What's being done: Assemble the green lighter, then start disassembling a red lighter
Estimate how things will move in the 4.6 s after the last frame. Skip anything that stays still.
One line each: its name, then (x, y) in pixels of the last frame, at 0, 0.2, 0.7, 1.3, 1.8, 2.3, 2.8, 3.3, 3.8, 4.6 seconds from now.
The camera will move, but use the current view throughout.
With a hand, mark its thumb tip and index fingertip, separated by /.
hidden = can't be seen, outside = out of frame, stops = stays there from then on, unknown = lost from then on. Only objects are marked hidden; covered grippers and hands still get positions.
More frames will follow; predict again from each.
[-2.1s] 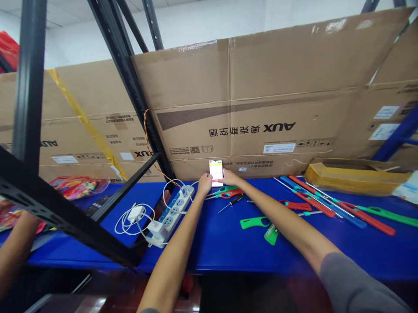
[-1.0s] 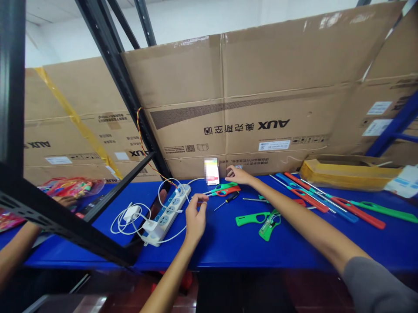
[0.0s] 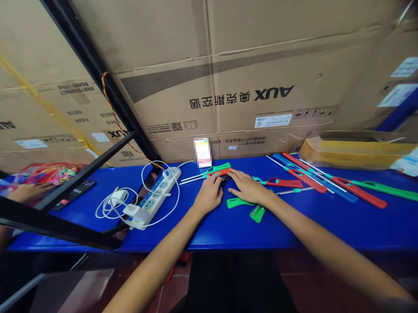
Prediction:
black and yellow screwdriver: (220, 180) (220, 180) (220, 180) (223, 178) (223, 161) (209, 168) (207, 164) (217, 179) (220, 179) (224, 179)
opened green lighter body with metal nozzle: (259, 212) (259, 212) (259, 212) (259, 212) (259, 212) (261, 206) (225, 196) (227, 195) stops
left hand: (220, 187)/(225, 181) (216, 187)/(222, 181) (214, 186)/(218, 183) (215, 182)/(215, 183) (218, 168)/(218, 170) (223, 172)/(216, 167) (217, 170)/(212, 165) (211, 182)/(212, 180) (226, 191)/(227, 185) (231, 199)/(232, 192)
right hand: (228, 189)/(225, 173) (229, 190)/(225, 173) (228, 190)/(224, 174) (230, 184)/(230, 179) (237, 199)/(238, 192) (267, 208)/(257, 198) (230, 197)/(229, 194) (246, 192)/(245, 187) (257, 194)/(255, 194) (246, 195)/(247, 193)

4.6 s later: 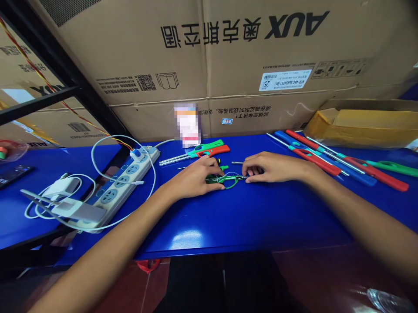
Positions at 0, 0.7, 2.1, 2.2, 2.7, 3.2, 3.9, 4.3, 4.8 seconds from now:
left hand: (225, 188)/(226, 178) (221, 179)/(222, 177) (220, 181)/(225, 172) (221, 181)/(224, 173) (215, 182)/(217, 178) (212, 182)/(215, 177) (214, 182)/(218, 183) stops
right hand: (245, 181)/(246, 179) (233, 176)/(232, 175) (231, 176)/(226, 175) (231, 176)/(226, 176) (233, 175)/(229, 176) (233, 178)/(230, 180) (231, 188)/(223, 173) (230, 186)/(226, 179) (230, 186)/(226, 178)

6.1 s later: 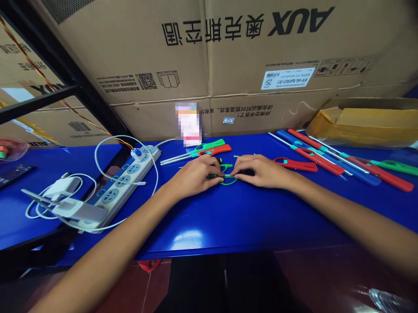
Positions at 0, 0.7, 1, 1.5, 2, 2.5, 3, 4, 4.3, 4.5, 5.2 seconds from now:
left hand: (222, 180)/(224, 179) (223, 179)/(224, 178) (223, 179)/(224, 177) (223, 179)/(227, 176) (222, 179)/(227, 175) (222, 179)/(227, 175) (222, 179)/(226, 175) (224, 179)/(227, 174) (236, 176)/(238, 173) (235, 174)/(236, 173) (236, 175)/(236, 175)
right hand: (235, 177)/(232, 179) (245, 177)/(242, 177) (244, 176)/(243, 177) (244, 173)/(243, 176) (245, 174)/(240, 173) (245, 175)/(240, 176) (243, 176)/(241, 175) (249, 175)/(244, 175) (247, 174)/(243, 174) (246, 174)/(242, 174) (240, 173)/(239, 172)

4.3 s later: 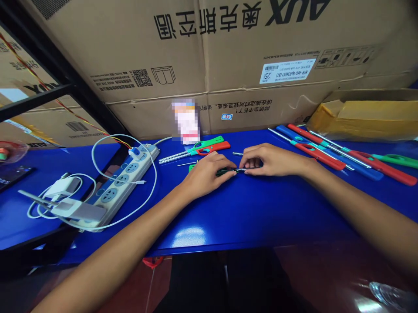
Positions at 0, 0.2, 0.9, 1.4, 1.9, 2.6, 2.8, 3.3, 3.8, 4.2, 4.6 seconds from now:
left hand: (234, 173)/(236, 170) (233, 172)/(234, 170) (234, 172)/(234, 173) (233, 172)/(233, 171) (233, 173)/(234, 169) (230, 171)/(233, 170) (230, 171)/(232, 171) (230, 172)/(232, 167) (219, 177)/(221, 170) (218, 180)/(221, 175) (218, 180)/(221, 175)
right hand: (245, 171)/(242, 171) (244, 171)/(240, 171) (238, 171)/(237, 169) (236, 172)/(236, 169) (236, 171)/(236, 167) (234, 173)/(237, 167) (233, 174)/(237, 168) (234, 173)/(234, 167) (235, 173)/(235, 172) (235, 178)/(235, 174) (237, 180)/(235, 179)

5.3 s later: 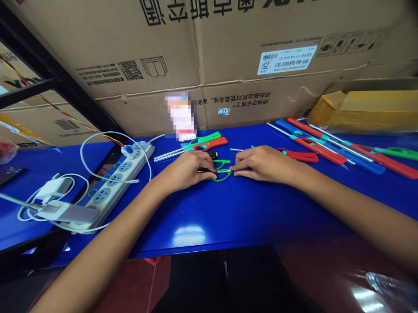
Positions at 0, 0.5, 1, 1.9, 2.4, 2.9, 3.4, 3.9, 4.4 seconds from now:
left hand: (217, 177)/(219, 178) (217, 178)/(218, 175) (216, 177)/(217, 177) (213, 175)/(213, 175) (209, 173)/(213, 173) (210, 174)/(218, 172) (207, 173)/(211, 173) (208, 177)/(209, 180) (204, 178)/(210, 180)

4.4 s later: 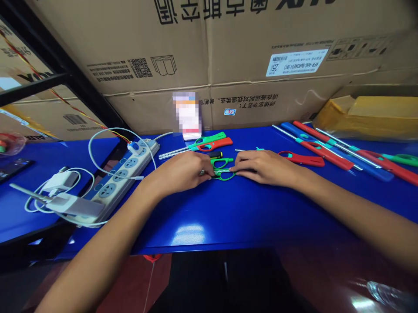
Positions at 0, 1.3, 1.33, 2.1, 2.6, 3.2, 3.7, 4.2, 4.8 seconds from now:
left hand: (208, 177)/(214, 180) (215, 178)/(216, 178) (215, 178)/(216, 178) (216, 177)/(218, 179) (208, 177)/(215, 175) (202, 174)/(207, 176) (207, 175)/(211, 176) (207, 174)/(210, 174) (215, 175)/(215, 179)
right hand: (238, 173)/(231, 173) (238, 176)/(230, 177) (238, 176)/(230, 177) (237, 177)/(229, 177) (236, 178)/(228, 177) (237, 177)/(229, 177) (236, 177)/(230, 170) (234, 179)/(230, 175) (231, 178)/(231, 177)

